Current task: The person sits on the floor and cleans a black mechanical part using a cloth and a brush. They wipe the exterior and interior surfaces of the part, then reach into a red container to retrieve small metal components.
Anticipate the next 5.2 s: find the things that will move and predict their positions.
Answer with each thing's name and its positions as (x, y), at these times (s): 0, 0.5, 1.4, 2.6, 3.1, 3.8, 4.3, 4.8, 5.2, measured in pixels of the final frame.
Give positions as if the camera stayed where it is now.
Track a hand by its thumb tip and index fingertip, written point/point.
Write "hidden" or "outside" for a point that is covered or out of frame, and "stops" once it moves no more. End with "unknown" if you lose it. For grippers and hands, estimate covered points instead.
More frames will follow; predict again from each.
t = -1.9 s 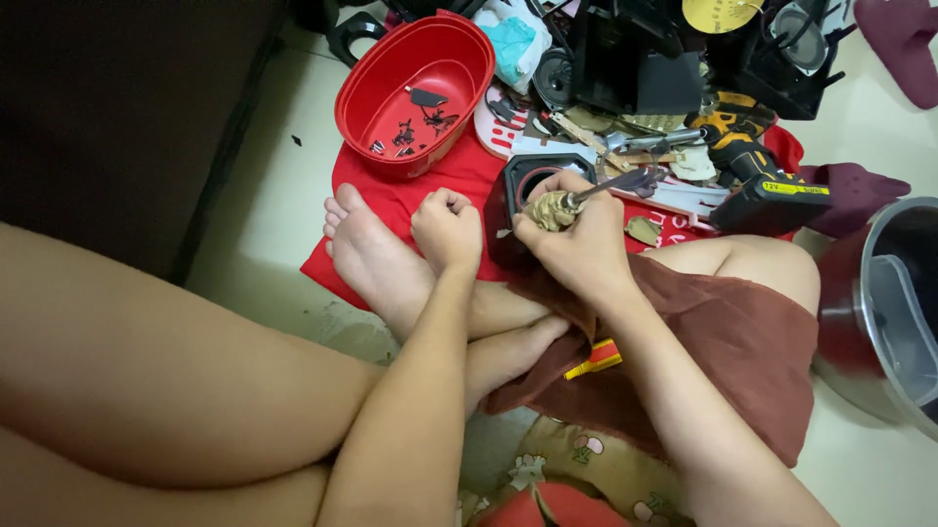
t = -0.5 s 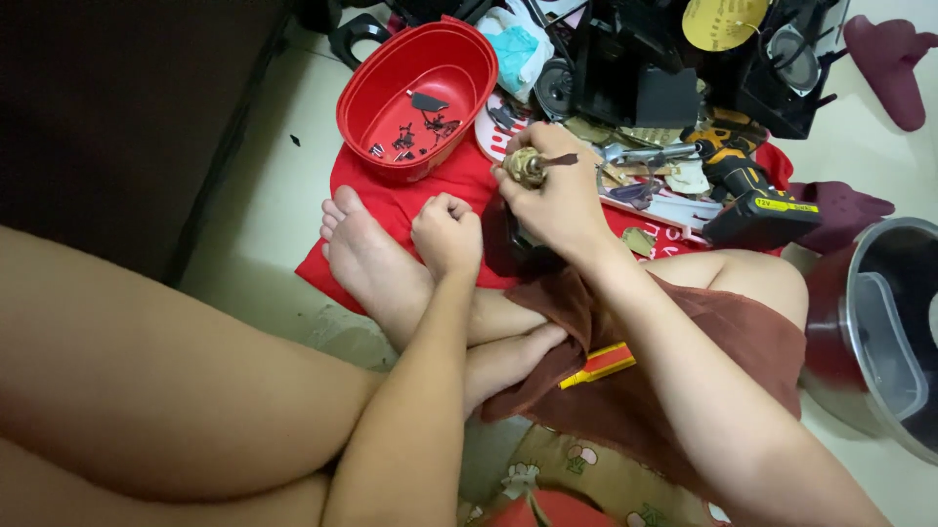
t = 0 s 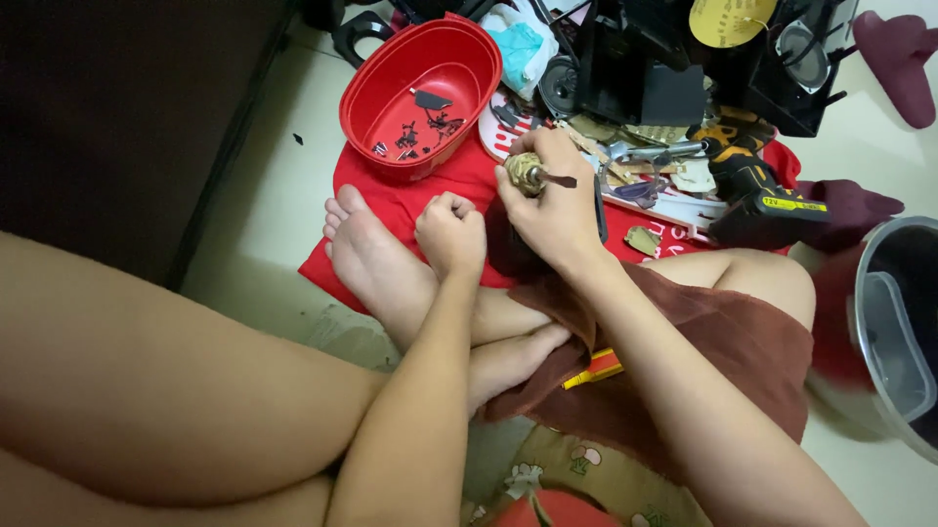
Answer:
screwdriver with tape-wrapped handle: (529, 174) (541, 179) (665, 205) (659, 194) (647, 196) (660, 201) (634, 218) (580, 228) (576, 224)
black octagonal housing with red ring: (528, 222) (528, 222) (573, 203) (577, 241) (571, 237) (557, 217) (543, 212) stops
left hand: (460, 218)/(469, 217) (463, 219)/(470, 217) (611, 232)/(568, 156) (614, 271)/(592, 188) (606, 273)/(595, 190) (611, 242)/(567, 166) (460, 184)/(458, 178) (459, 189)/(476, 183) (461, 189)/(484, 185)
right hand: (502, 170)/(511, 153) (512, 173)/(526, 155) (628, 191)/(649, 167) (618, 188)/(638, 190) (612, 191)/(629, 185) (630, 188)/(640, 177) (572, 218)/(597, 175) (528, 228)/(550, 229) (524, 222)/(546, 222)

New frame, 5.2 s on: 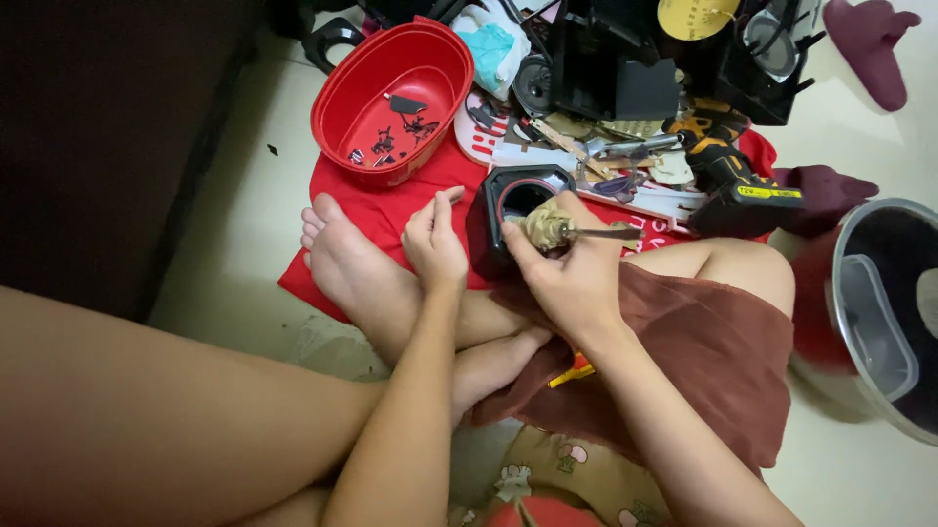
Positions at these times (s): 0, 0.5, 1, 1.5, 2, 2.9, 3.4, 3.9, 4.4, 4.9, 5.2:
screwdriver with tape-wrapped handle: (554, 228) (545, 222) (535, 215) (532, 205) (527, 201) (528, 171) (629, 160) (621, 163) (629, 182) (603, 205) (604, 209)
left hand: (439, 196)/(462, 190) (446, 194)/(470, 191) (448, 197)/(471, 191) (466, 197)/(471, 193) (466, 199)/(472, 196) (470, 205)/(467, 199) (506, 210)/(483, 192) (512, 209)/(484, 193) stops
right hand: (502, 229)/(524, 228) (497, 227)/(518, 216) (488, 220)/(513, 212) (487, 207)/(513, 202) (486, 207)/(513, 200) (493, 179)/(521, 167) (574, 166)/(601, 171) (581, 176)/(595, 188) (591, 193)/(604, 199) (570, 214)/(582, 213) (571, 219)/(582, 218)

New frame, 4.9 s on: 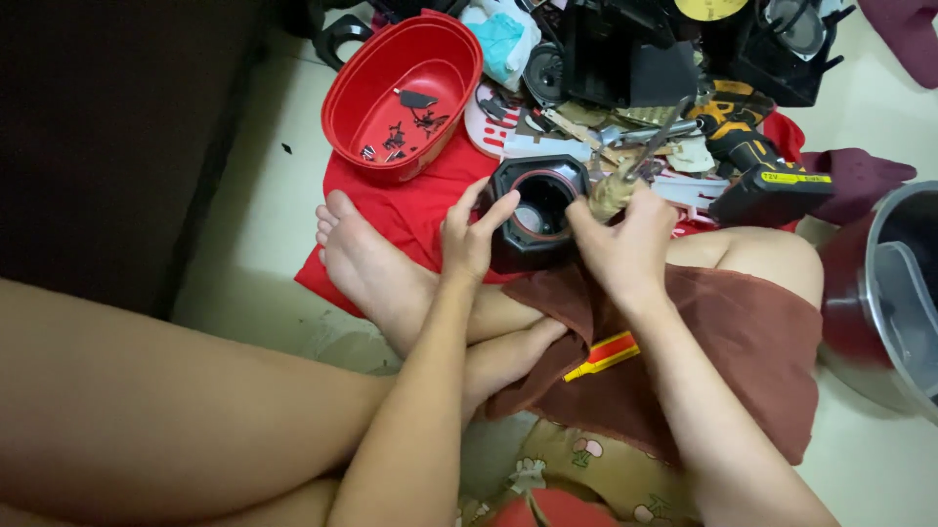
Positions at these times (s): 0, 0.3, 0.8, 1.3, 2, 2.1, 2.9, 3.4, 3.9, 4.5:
screwdriver with tape-wrapped handle: (617, 190) (618, 194) (619, 188) (621, 171) (568, 195) (567, 197) (549, 194) (547, 200) (600, 178) (548, 191)
left hand: (523, 194)/(495, 178) (524, 193)/(494, 177) (522, 192)/(495, 176) (524, 192)/(497, 178) (520, 193)/(493, 178) (519, 194)/(492, 179) (518, 194)/(495, 178) (518, 189)/(496, 175) (519, 187)/(500, 173) (485, 183)/(489, 175)
right hand: (583, 200)/(595, 199) (583, 205)/(595, 204) (585, 202)/(598, 198) (594, 185)/(605, 188) (534, 210)/(551, 197) (531, 213)/(547, 202) (511, 196)/(529, 202) (507, 203)/(526, 206) (540, 177)/(556, 173) (503, 204)/(510, 185)

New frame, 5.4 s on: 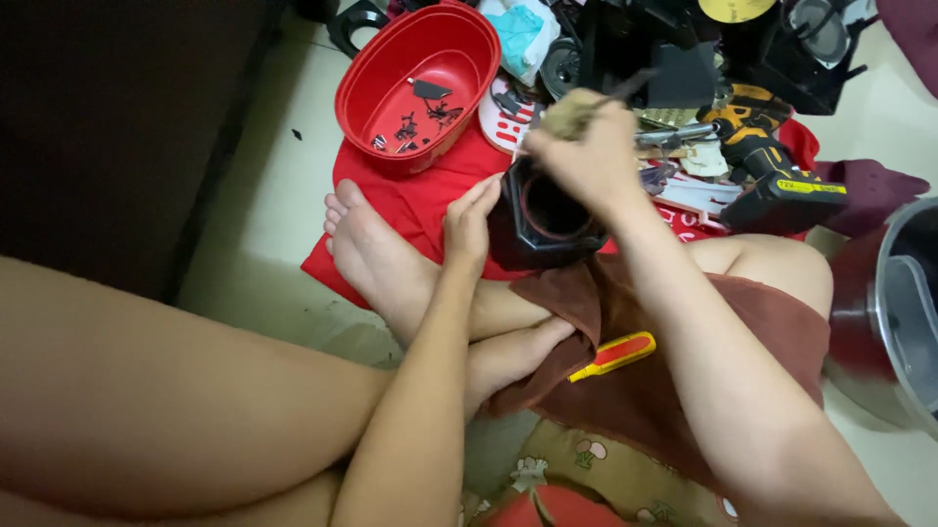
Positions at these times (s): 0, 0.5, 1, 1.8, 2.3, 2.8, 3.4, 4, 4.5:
screwdriver with tape-wrapped handle: (577, 113) (715, 232) (687, 239) (682, 237) (676, 232) (661, 222) (622, 214) (624, 207) (628, 207)
black octagonal housing with red ring: (547, 214) (569, 209) (584, 217) (566, 220) stops
left hand: (492, 186)/(504, 176) (580, 272)/(572, 159) (588, 279)/(579, 168) (601, 188)/(608, 179) (574, 157)/(555, 152) (516, 184)/(507, 187) (513, 181)/(504, 186) (525, 185)/(510, 183) (533, 192)/(505, 186)
right hand: (539, 136)/(546, 136) (669, 214)/(681, 203) (650, 221)/(665, 207) (655, 223)/(665, 210) (651, 231)/(665, 218) (636, 227)/(650, 222) (625, 238)/(631, 228) (629, 231)/(634, 230) (634, 225)/(638, 232)

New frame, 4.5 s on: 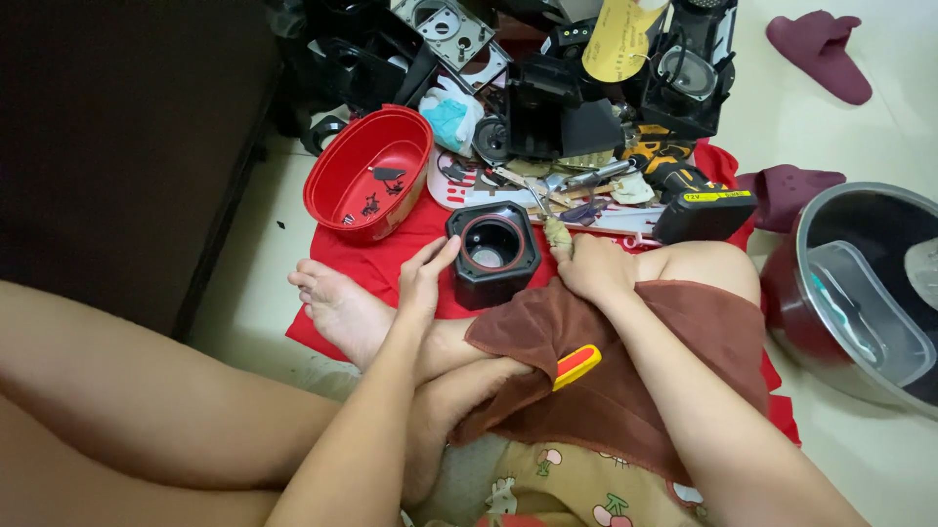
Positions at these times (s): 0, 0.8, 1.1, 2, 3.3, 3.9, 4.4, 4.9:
screwdriver with tape-wrapped handle: (557, 236) (556, 240) (556, 241) (555, 243) (623, 212) (603, 215) stops
red oval plastic container: (369, 173) (369, 173) (369, 173) (369, 173) (369, 173) (365, 174) (391, 137) (533, 134)
left hand: (460, 236)/(447, 237) (439, 232)/(445, 235) (442, 234)/(447, 236) (545, 203)/(518, 178) (419, 207)/(419, 209) (356, 220)/(345, 231) (357, 185)/(350, 192) (470, 167)/(467, 169)
right hand: (561, 250)/(575, 256) (559, 256)/(577, 260) (559, 257)/(578, 260) (559, 257)/(576, 261) (634, 197)/(609, 217) (598, 220)/(602, 229) (591, 220)/(599, 228) (602, 231)/(604, 223)

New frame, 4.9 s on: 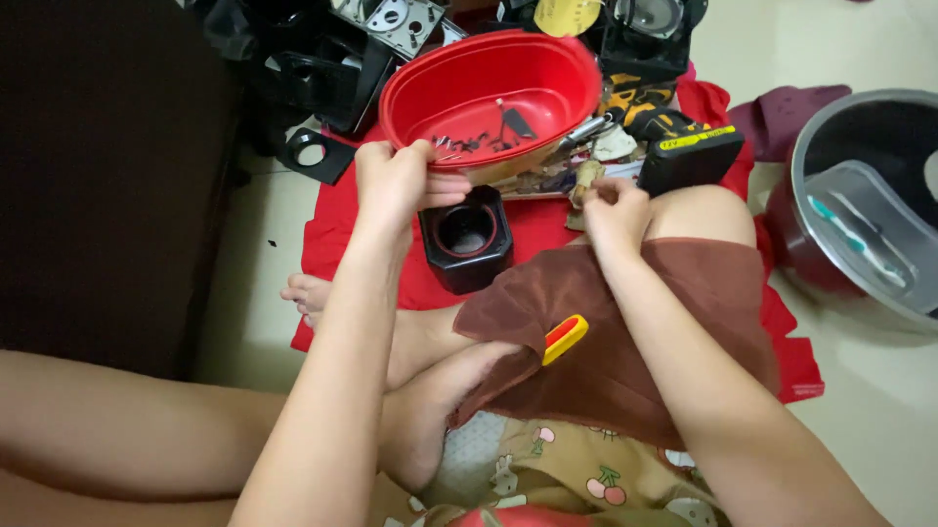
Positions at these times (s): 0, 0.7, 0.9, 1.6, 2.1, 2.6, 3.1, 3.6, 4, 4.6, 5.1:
red oval plastic container: (490, 107) (548, 279) (553, 288) (529, 292) (524, 292) (522, 295) stops
left hand: (423, 152)/(424, 155) (466, 306)/(472, 294) (478, 317)/(484, 304) (487, 341)/(488, 350) (461, 338)/(484, 342) (458, 341)/(480, 344) (476, 346)/(482, 360) (471, 341)/(476, 357) (472, 337)/(478, 354) (469, 335)/(477, 352) (473, 337)/(473, 346)
right hand: (591, 194)/(593, 186) (703, 258)/(702, 252) (581, 311)/(573, 292) (516, 312)/(511, 297) (512, 316)/(513, 304) (502, 322)/(505, 318) (519, 313)/(514, 305) (531, 305)/(537, 293) (527, 313)/(529, 308) (524, 315)/(525, 305) (519, 320)/(529, 309)

